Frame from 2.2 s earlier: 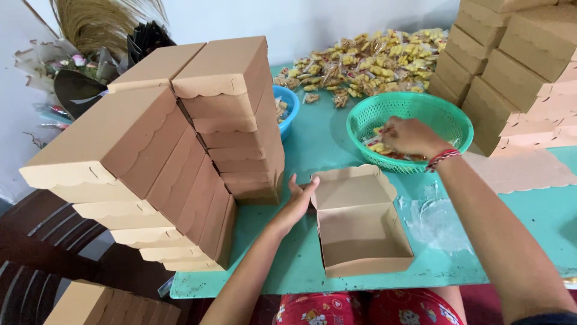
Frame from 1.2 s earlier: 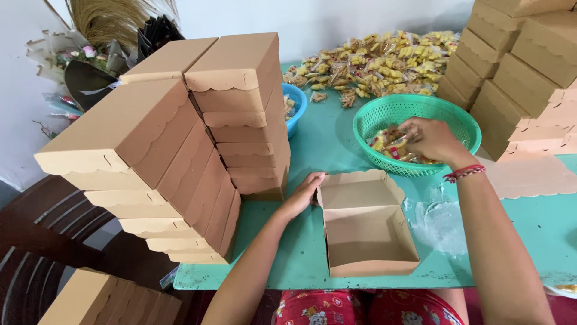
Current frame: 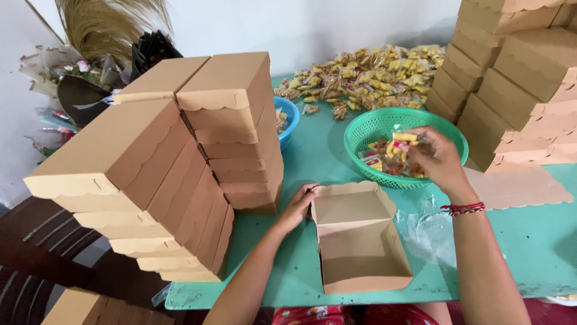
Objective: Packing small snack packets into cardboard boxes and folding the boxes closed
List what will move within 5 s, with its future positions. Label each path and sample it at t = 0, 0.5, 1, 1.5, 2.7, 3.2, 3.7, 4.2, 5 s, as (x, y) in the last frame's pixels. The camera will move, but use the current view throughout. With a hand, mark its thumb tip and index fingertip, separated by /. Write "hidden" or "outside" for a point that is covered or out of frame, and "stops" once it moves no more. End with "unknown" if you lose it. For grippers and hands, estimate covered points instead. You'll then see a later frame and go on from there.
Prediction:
clear packet of golden stick snacks: (401, 144) (398, 145) (394, 146) (389, 149) (353, 219) (348, 261) (341, 266) (339, 265) (339, 259)
right hand: (403, 150)/(405, 131) (409, 142)/(408, 134) (407, 147)/(409, 137) (400, 147)/(405, 143) (363, 199)/(355, 196) (354, 243)/(356, 247) (355, 266)/(344, 258) (342, 286)/(339, 273) (345, 300)/(341, 265)

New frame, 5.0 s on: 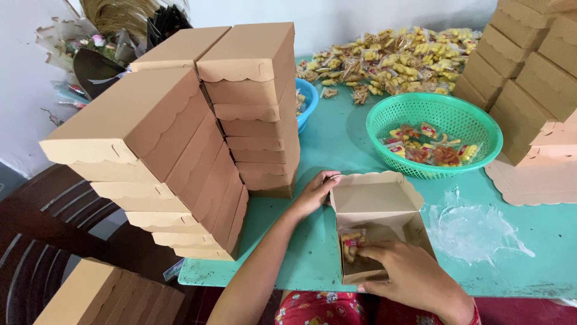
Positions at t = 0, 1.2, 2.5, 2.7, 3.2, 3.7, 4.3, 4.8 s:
left hand: (336, 179)/(341, 176) (340, 180)/(344, 178) (339, 180)/(344, 179) (340, 182)/(344, 179) (337, 180)/(341, 174) (335, 175)/(335, 168) stops
right hand: (359, 287)/(355, 252) (371, 272)/(355, 251) (361, 276)/(353, 249) (357, 279)/(353, 249) (362, 281)/(354, 247) (432, 140)/(424, 132) (404, 135)/(393, 135) (429, 123)/(422, 117)

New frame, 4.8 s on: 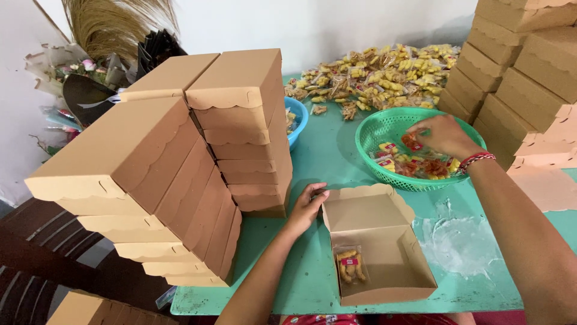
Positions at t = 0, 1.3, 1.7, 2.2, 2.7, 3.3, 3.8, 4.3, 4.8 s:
clear packet of red-orange snacks: (412, 142) (405, 155) (407, 156) (415, 147) (412, 148) (384, 265) (380, 263) (375, 260) (373, 259)
right hand: (415, 136)/(408, 131) (410, 157)/(408, 147) (411, 144)/(407, 142) (424, 137)/(425, 138) (423, 135)/(422, 138) (378, 247)/(382, 258) (384, 261)/(386, 250) (382, 267)/(371, 256) (384, 267)/(373, 253)

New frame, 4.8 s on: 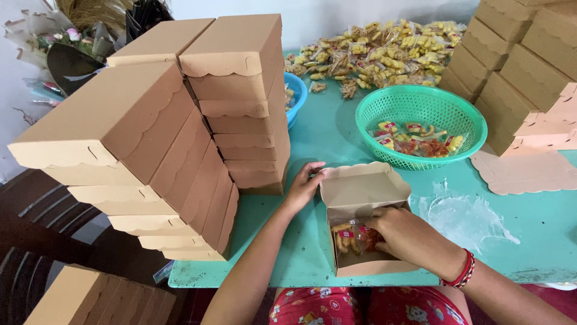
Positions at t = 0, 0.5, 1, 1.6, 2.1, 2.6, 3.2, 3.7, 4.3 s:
clear packet of yellow puff snacks: hidden hidden hidden hidden (389, 137) (394, 131) (403, 137) (407, 130) (400, 126)
right hand: (378, 244)/(368, 231) (376, 244)/(368, 227) (378, 192)/(374, 187) (389, 149)/(383, 138) (395, 153)/(389, 130) (398, 138)/(391, 124) (405, 125)/(405, 128) (416, 119)/(417, 122) (416, 112)/(412, 112)

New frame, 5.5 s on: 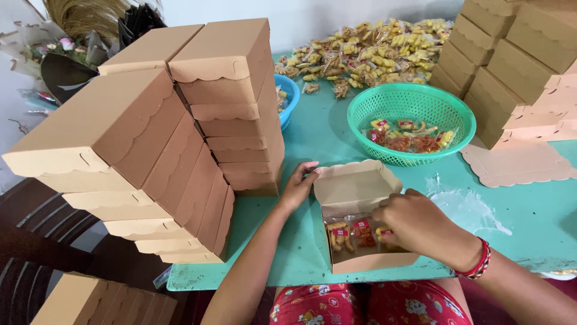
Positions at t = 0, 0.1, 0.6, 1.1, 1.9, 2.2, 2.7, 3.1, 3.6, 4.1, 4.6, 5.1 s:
brown cardboard box with scalloped lid: (367, 227) (367, 227) (367, 226) (367, 226) (367, 233) (364, 236) (367, 239) (362, 239) stops
left hand: (317, 171)/(316, 162) (317, 172)/(316, 163) (317, 172)/(316, 163) (315, 172)/(316, 161) (312, 192)/(329, 165) (310, 221)/(328, 193) (327, 263)/(338, 242) (324, 265)/(329, 245) (322, 265)/(329, 247) (319, 263)/(324, 246) (325, 266)/(316, 260) (325, 265)/(318, 261)
right hand: (387, 239)/(388, 225) (389, 241)/(385, 228) (389, 238)/(387, 226) (388, 212)/(388, 202) (401, 219)/(410, 202) (410, 225)/(414, 201) (422, 256)/(408, 220) (413, 263)/(400, 239) (412, 264)/(401, 238) (411, 263)/(400, 237) (403, 262)/(395, 234) (404, 261)/(395, 237)

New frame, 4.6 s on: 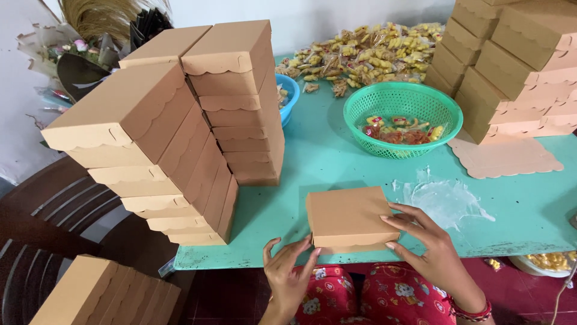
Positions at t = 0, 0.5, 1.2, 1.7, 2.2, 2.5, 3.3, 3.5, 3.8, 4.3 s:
brown cardboard box with scalloped lid: (352, 219) (351, 219) (351, 218) (351, 219) (351, 218) (350, 220) (343, 223) (333, 227) (321, 226) (282, 226)
left hand: (318, 248)/(310, 242) (318, 248)/(312, 242) (317, 249)/(310, 242) (318, 248)/(308, 240) (312, 268)/(289, 237) (319, 229)/(302, 191) (348, 249)/(323, 206) (340, 266)/(314, 222) (351, 273)/(330, 246) (318, 256)/(302, 241)
right hand: (389, 244)/(382, 217) (391, 242)/(383, 220) (327, 247)/(316, 233) (329, 243)/(317, 230) (327, 258)/(321, 237) (378, 229)/(380, 201) (365, 244)/(373, 205) (367, 236)/(379, 204) (355, 241)/(358, 212) (335, 268)/(317, 234)

